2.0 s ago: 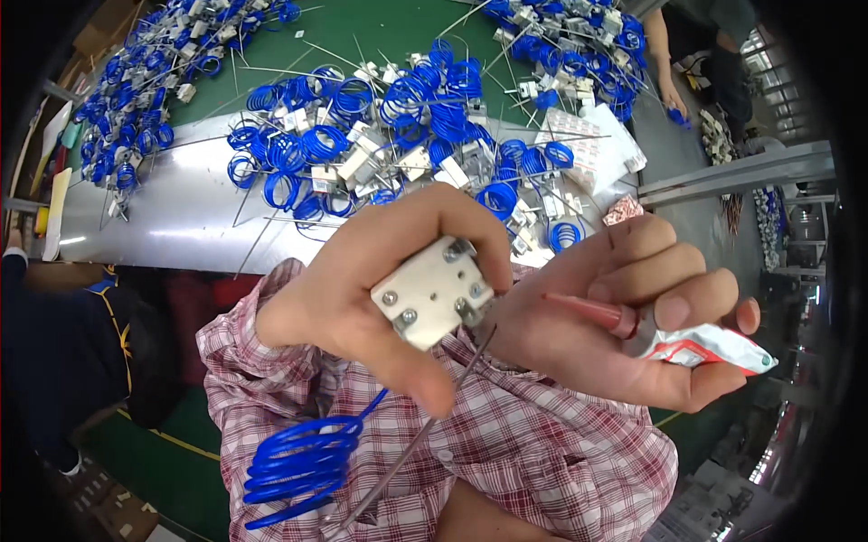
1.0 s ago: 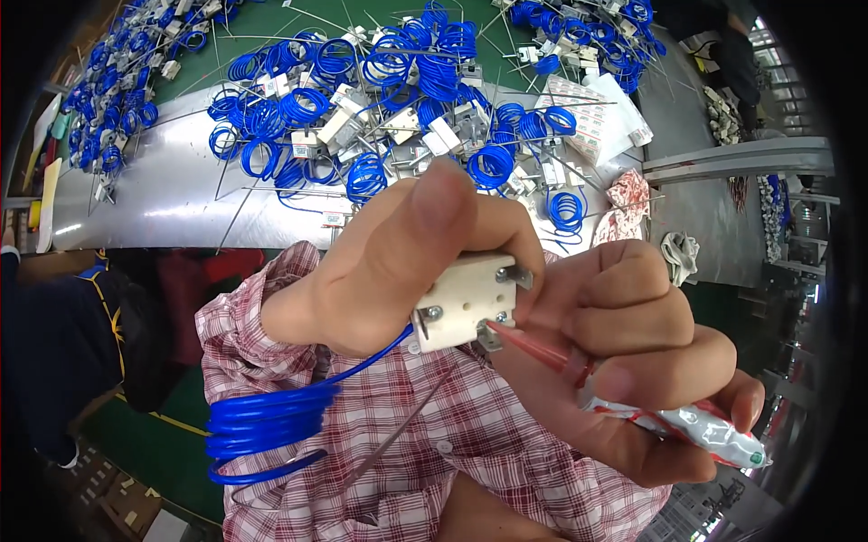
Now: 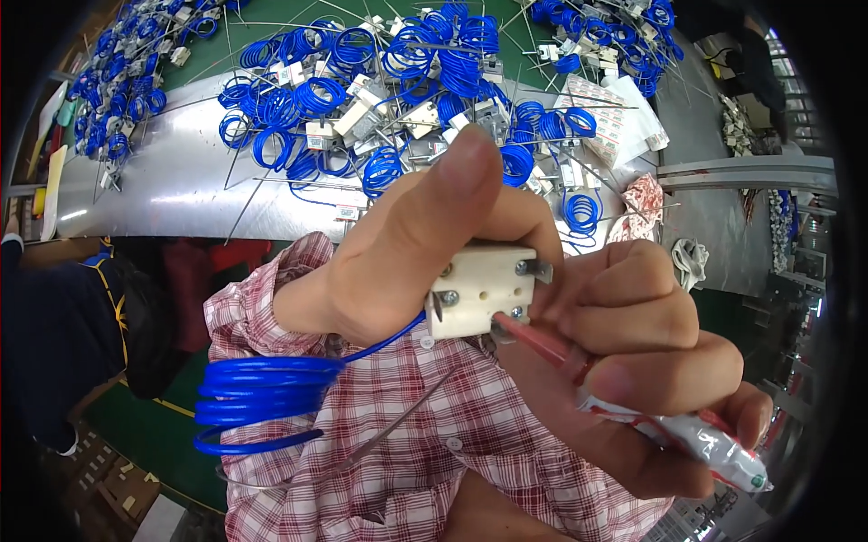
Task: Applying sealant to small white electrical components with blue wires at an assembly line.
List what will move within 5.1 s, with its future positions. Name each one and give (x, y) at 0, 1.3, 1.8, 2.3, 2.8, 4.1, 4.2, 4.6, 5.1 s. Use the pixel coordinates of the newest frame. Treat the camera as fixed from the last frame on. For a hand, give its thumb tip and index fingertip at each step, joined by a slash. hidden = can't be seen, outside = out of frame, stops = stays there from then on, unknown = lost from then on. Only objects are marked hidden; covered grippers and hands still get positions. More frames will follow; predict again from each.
sealant tube with red nozzle: (665, 425) (656, 413) (732, 312) (736, 283) (729, 287) (728, 244) (730, 244) (727, 242) (735, 256)
white component with blue coil: (481, 291) (436, 293) (175, 60) hidden hidden hidden hidden hidden hidden
white component with blue coil: hidden hidden hidden hidden hidden (252, 53) (240, 55) (83, 99) (61, 241)
left hand: (437, 67)/(513, 291) (414, 86)/(487, 303) (115, 14)/(198, 30) outside (372, 44)/(369, 28) (255, 74)/(258, 43) (239, 74)/(237, 46) (96, 94)/(81, 89) (60, 227)/(57, 206)
right hand: (674, 518)/(788, 406) (698, 473)/(776, 366) (763, 349)/(779, 290) (770, 315)/(772, 264) (757, 306)/(759, 261) (764, 261)/(753, 202) (765, 258)/(753, 202) (759, 256)/(753, 202) (761, 270)/(760, 220)

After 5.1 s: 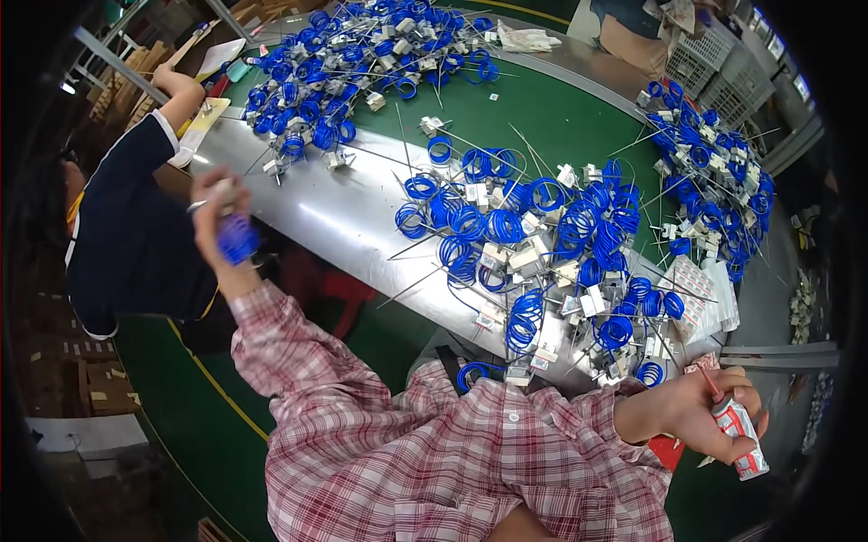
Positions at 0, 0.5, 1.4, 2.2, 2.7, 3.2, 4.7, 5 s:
sealant tube with red nozzle: (738, 431) (734, 435) (661, 425) (643, 477) (644, 481) hidden (650, 465) (653, 473)
white component with blue coil: (222, 196) (390, 190) (527, 361) (573, 385) (584, 393) stops
left hand: (229, 187)/(230, 164) (384, 208)/(388, 182) (514, 311)/(559, 317) (537, 339)/(607, 357) (552, 345)/(625, 363) (541, 343)/(619, 361) (546, 346)/(618, 361) (552, 346)/(618, 368)
right hand: (752, 442)/(765, 407) (752, 445)/(762, 406) (695, 463)/(717, 395) (654, 527)/(679, 460) (645, 530)/(676, 474) unknown

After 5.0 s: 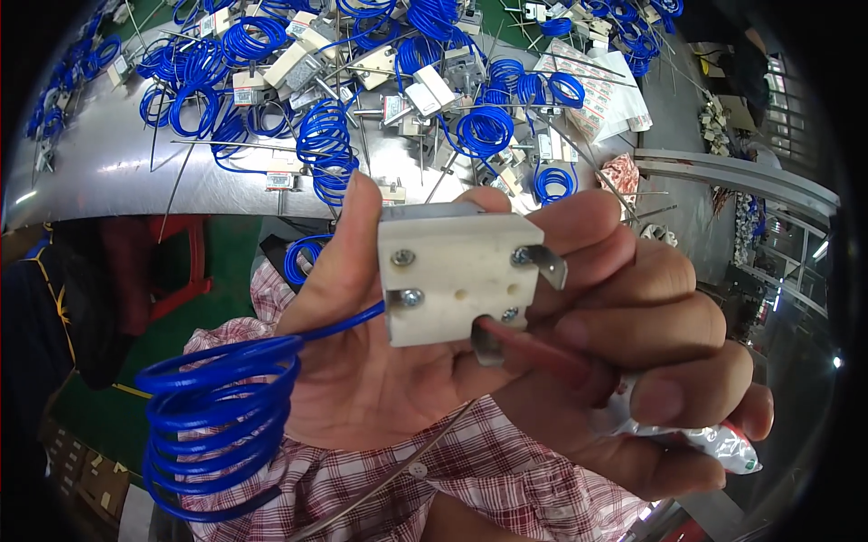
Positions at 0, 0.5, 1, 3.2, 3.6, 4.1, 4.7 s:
sealant tube with red nozzle: (667, 424) (670, 412) (751, 286) (737, 249) (724, 196) (722, 202) (758, 341)
white component with blue coil: (458, 276) (460, 260) (104, 97) hidden hidden hidden hidden
white component with blue coil: hidden hidden hidden hidden (50, 277) (51, 291) (151, 120)
left hand: (339, 179)/(520, 185) (346, 175)/(530, 179) (53, 115)/(100, 41) unknown
right hand: (683, 478)/(705, 406) (686, 470)/(682, 397) (772, 313)/(780, 252) (768, 262)/(763, 212) (753, 200)/(739, 165) (744, 206)/(735, 173) (775, 387)/(808, 283)

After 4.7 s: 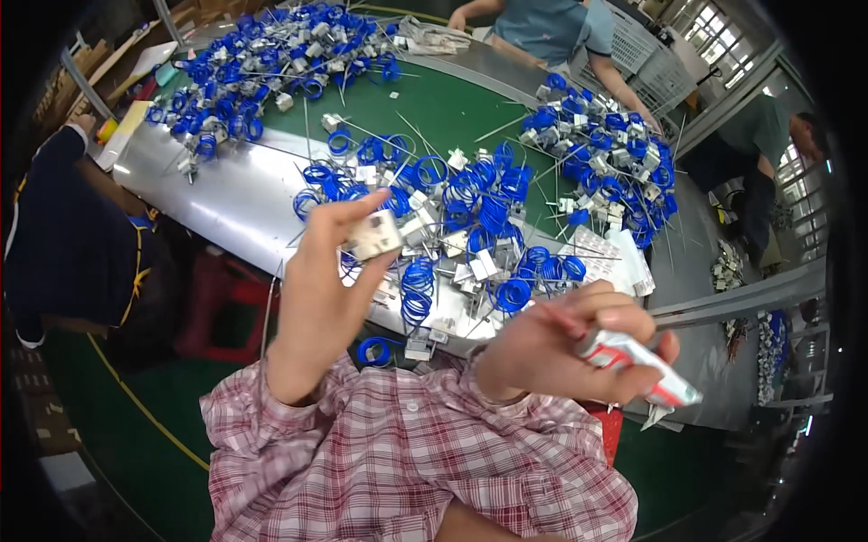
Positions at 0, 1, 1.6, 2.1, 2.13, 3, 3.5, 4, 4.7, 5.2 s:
sealant tube with red nozzle: (631, 359) (554, 382) (592, 372) (574, 337) (577, 338) (557, 347) (544, 324) (552, 328) (576, 342) (579, 258)
white component with blue coil: (374, 234) (481, 274) (491, 295) (499, 317) (499, 316) (496, 311) (483, 312) (482, 311) (484, 318) (441, 256)
left hand: (385, 255)/(366, 205) (441, 301)/(459, 249) (450, 319)/(473, 266) (435, 337)/(477, 289) (434, 338)/(477, 289) (434, 331)/(466, 293) (429, 327)/(461, 286) (428, 328)/(466, 281) (428, 336)/(470, 286) (402, 274)/(421, 222)
right hand: (659, 384)/(671, 320) (585, 432)/(639, 361) (629, 411)/(651, 330) (634, 378)/(583, 255) (634, 381)/(589, 256) (615, 370)/(586, 219) (581, 398)/(575, 227) (591, 408)/(597, 239) (621, 396)/(625, 266) (624, 274)/(618, 185)

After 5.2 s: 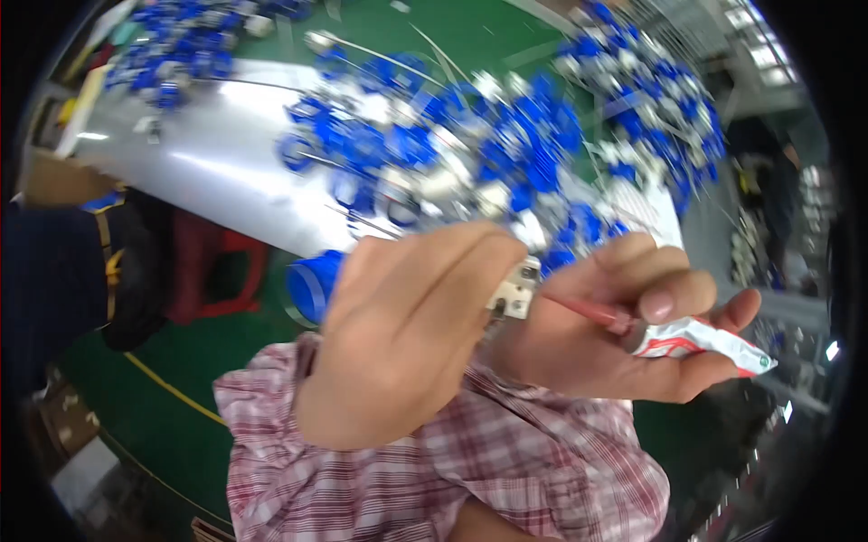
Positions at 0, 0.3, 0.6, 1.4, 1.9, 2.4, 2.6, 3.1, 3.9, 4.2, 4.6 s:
sealant tube with red nozzle: (685, 341) (722, 278) (727, 232) (726, 295) (729, 322) (696, 370) (667, 428) (623, 485) (621, 490) (627, 477) (631, 467)
white component with blue coil: (513, 290) (226, 80) outside hidden hidden hidden hidden hidden hidden hidden hidden
white component with blue coil: (320, 41) (320, 41) (320, 41) outside (410, 131) (476, 210) (496, 314) (516, 372) (530, 363) (533, 359) (514, 364)
left hand: (452, 299)/(490, 242) (233, 102)/(219, 61) outside (306, 3)/outside (401, 185)/(455, 80) (447, 253)/(531, 230) (463, 342)/(543, 327) (483, 416)/(540, 383) (494, 388)/(559, 370) (495, 386)/(559, 369) (487, 407)/(559, 365)
right hand: (721, 381)/(753, 275) (753, 292)/(745, 227) (761, 245)/(742, 188) (752, 306)/(743, 265) (753, 332)/(742, 287) (728, 404)/(739, 328) (686, 477)/(729, 402) (623, 541)/(672, 495) (604, 539)/(691, 493) (617, 528)/(699, 477) (645, 513)/(699, 451)

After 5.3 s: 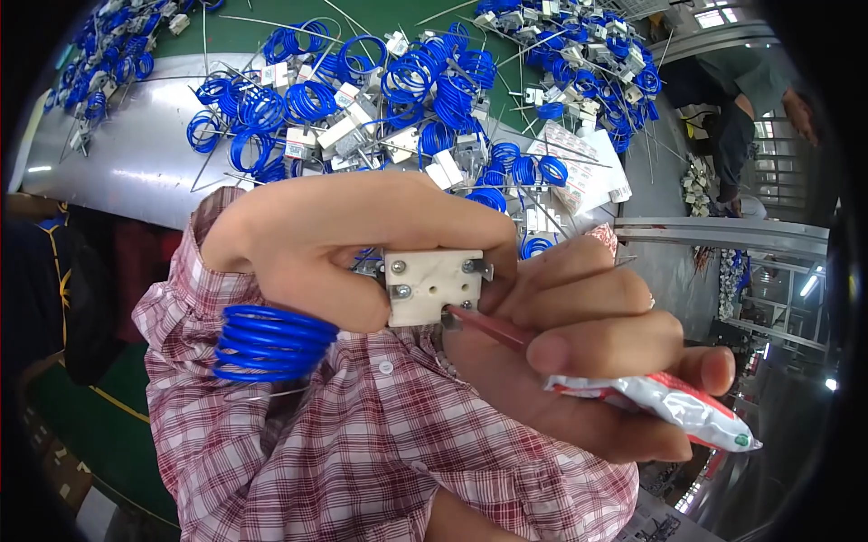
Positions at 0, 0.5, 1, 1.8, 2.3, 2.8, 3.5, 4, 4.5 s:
sealant tube with red nozzle: (640, 396) (754, 284) (735, 372) (672, 361) (643, 305) (581, 312) (588, 316) (600, 320) (638, 351)
red-stained white rag: (602, 238) (602, 238) (602, 238) (602, 238) (602, 238) (602, 238) (577, 274) (592, 279) (608, 243)
right hand: (664, 459)/(760, 337) (776, 313)/(773, 235) (747, 377)/(751, 338) (677, 369)/(677, 351) (648, 283)/(646, 282) (577, 292)/(579, 289) (584, 289)/(584, 289) (604, 299)/(600, 292) (650, 332)/(646, 325)

